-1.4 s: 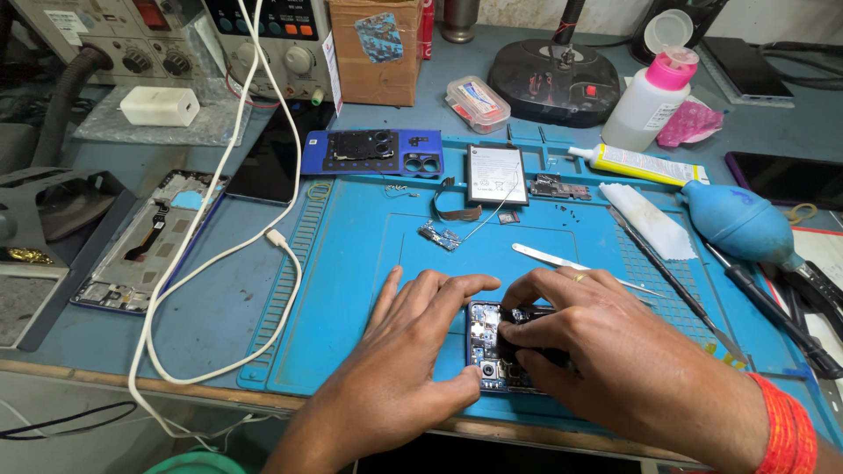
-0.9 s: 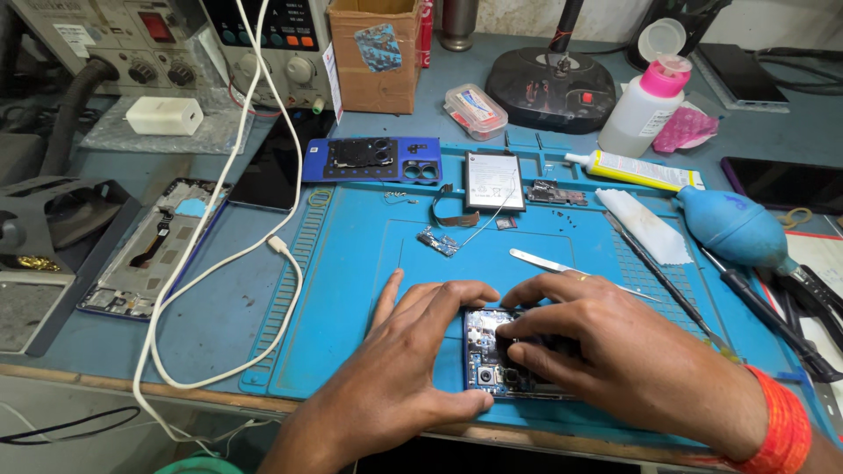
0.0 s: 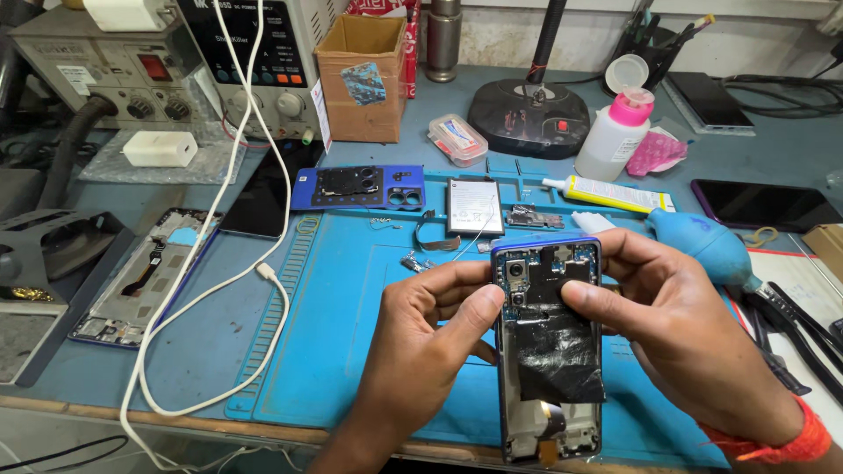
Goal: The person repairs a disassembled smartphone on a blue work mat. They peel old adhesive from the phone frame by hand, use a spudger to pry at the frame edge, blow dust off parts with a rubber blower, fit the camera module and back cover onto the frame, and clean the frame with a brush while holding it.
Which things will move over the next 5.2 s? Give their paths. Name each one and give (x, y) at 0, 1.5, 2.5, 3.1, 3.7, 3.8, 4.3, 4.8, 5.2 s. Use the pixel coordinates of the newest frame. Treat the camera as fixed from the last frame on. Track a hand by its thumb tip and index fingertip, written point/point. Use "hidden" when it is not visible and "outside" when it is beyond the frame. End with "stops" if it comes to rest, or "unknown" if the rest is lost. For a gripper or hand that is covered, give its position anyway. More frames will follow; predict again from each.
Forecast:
opened smartphone with motherboard and black film: (549, 350) (547, 389) (531, 392) (539, 400) (538, 393) (524, 382) (514, 386) (522, 393) (530, 391)
left hand: (496, 292)/(514, 279) (530, 326)/(530, 328) (521, 355)/(518, 325) (536, 371)/(527, 332) (519, 359)/(513, 333) (499, 334)/(502, 320) (482, 324)/(489, 297) (500, 351)/(512, 319) (488, 378)/(499, 293)
right hand: (580, 290)/(566, 263) (561, 328)/(544, 305) (555, 337)/(539, 302) (552, 326)/(539, 326) (565, 315)/(539, 304) (579, 310)/(548, 287) (563, 336)/(546, 323) (570, 332)/(547, 313) (567, 325)/(549, 299)

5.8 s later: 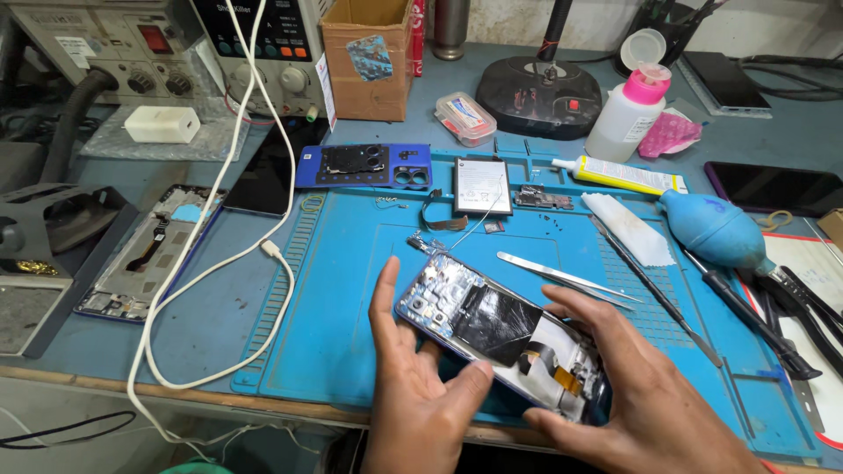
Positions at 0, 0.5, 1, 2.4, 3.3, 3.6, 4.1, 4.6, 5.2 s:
opened smartphone with motherboard and black film: (503, 334) (511, 349) (519, 349) (504, 351) (503, 352) (499, 351) stops
left hand: (481, 370)/(393, 261) (477, 414)/(431, 300) (520, 407)/(552, 298) (461, 347)/(480, 326) (458, 348)/(480, 322) (454, 351)/(478, 321) stops
right hand: (536, 425)/(550, 292) (567, 409)/(552, 305) (563, 413)/(547, 311) (551, 380)/(542, 366) (543, 378)/(493, 367) (528, 390)/(482, 371) (506, 381)/(485, 364) (507, 376)/(487, 363) (525, 391)/(491, 371)

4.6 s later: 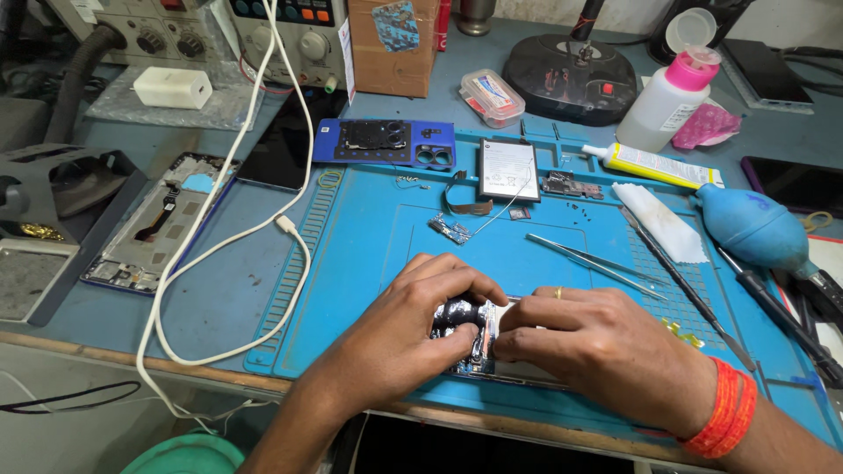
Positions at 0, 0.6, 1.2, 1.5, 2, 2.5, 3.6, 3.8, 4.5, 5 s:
right hand: (520, 367)/(500, 353) (538, 383)/(504, 361) (540, 378)/(504, 350) (531, 374)/(507, 350) (527, 371)/(503, 349) (524, 364)/(497, 340) (537, 358)/(505, 339) (534, 363)/(501, 346) (541, 380)/(490, 349) (535, 375)/(487, 345)

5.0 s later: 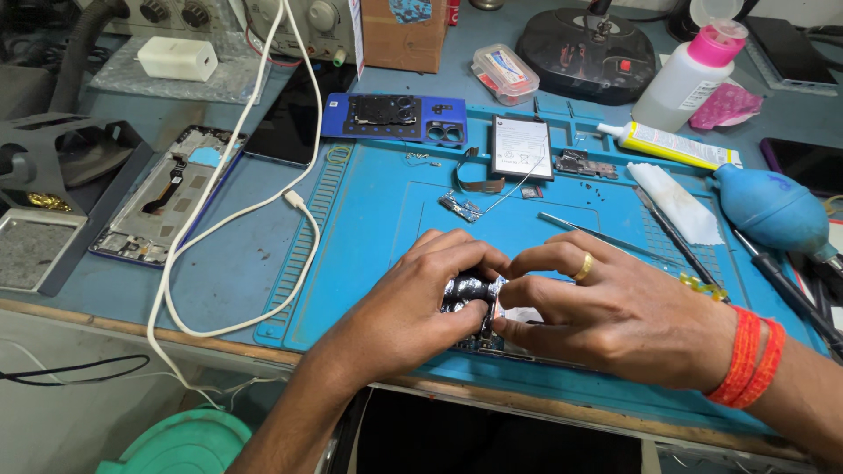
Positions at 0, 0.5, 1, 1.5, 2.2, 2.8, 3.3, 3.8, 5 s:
opened smartphone with motherboard and black film: (519, 319) (519, 325) (535, 324) (534, 323) (526, 320) (525, 321) (550, 324) (553, 320) (539, 308)
left hand: (482, 309)/(499, 274) (480, 307)/(503, 271) (489, 310)/(498, 273) (490, 321)/(508, 273) (484, 309)/(504, 257) (475, 281)/(491, 239) (454, 234)/(450, 206) (435, 219)/(448, 184) (434, 215)/(428, 198)
right hand: (542, 355)/(494, 325) (545, 356)/(494, 328) (553, 356)/(511, 333) (536, 355)/(504, 339) (540, 362)/(492, 333) (536, 349)/(495, 327) (566, 376)/(547, 293) (572, 375)/(569, 293) (567, 377)/(575, 299)

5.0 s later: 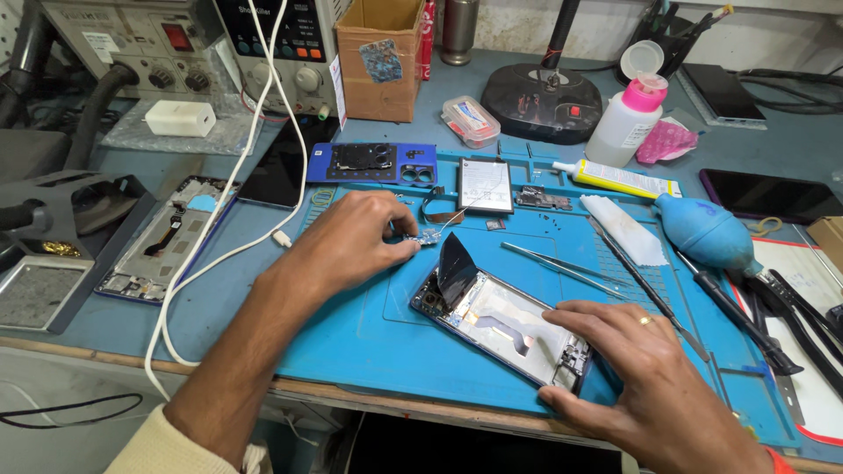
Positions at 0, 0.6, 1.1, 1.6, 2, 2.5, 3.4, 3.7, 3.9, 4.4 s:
opened smartphone with motherboard and black film: (501, 328) (496, 319) (519, 316) stops
empty phone frame with blue patch: (166, 238) (166, 238) (166, 238) (172, 244) (156, 231) hidden (421, 259) (422, 265) (420, 263) (421, 258)
double-ended metal spudger: (648, 287) (648, 287) (648, 287) (648, 287) (648, 287) (648, 287) (686, 270) (814, 109) (810, 64) (768, 59)
small blue circuit board with antenna wire: (424, 237) (407, 245) (407, 245) (407, 245) (407, 245) (407, 245) hidden hidden hidden hidden
left hand: (415, 248)/(410, 232) (372, 255)/(376, 237) (191, 226)/(157, 185) (215, 238)/(162, 189) (189, 229)/(137, 154) (140, 221)/(167, 183) (386, 231)/(451, 217) (366, 238)/(447, 229) (361, 250)/(428, 234) (354, 258)/(434, 249)
right hand: (547, 399)/(551, 322) (546, 388)/(548, 324) (571, 361)/(565, 316) (599, 342)/(587, 314) (594, 343)/(587, 318) (620, 320)/(622, 289) (655, 291)/(658, 283) (752, 141)/(746, 144) (741, 73)/(757, 69) (696, 61)/(697, 67)

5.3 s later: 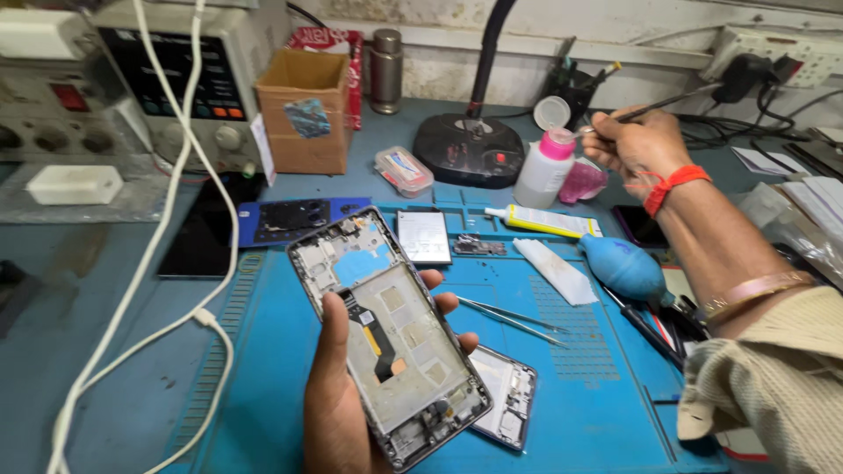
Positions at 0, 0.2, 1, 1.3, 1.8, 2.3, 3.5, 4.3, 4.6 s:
empty phone frame with blue patch: (389, 337) (381, 341) (397, 358) (394, 359) (396, 357) (397, 359) (367, 364) (371, 389) (372, 388)
double-ended metal spudger: (645, 109) (649, 113) (590, 145) (541, 277) (541, 285) (552, 282) (599, 271) (584, 328) (597, 324)
left hand: (319, 296)/(417, 274) (308, 299)/(411, 273) (309, 315)/(407, 282) (317, 318)/(408, 291) (316, 322)/(402, 289) (316, 325)/(405, 286) (285, 337)/(385, 290) (296, 380)/(391, 322) (305, 384)/(392, 324)
right hand: (589, 104)/(586, 116) (598, 104)/(595, 112) (604, 124)/(600, 139) (536, 284)/(532, 285) (521, 308)/(521, 308) (529, 306)/(529, 305) (583, 279)/(577, 284) (541, 370)/(553, 351) (535, 381)/(550, 357)

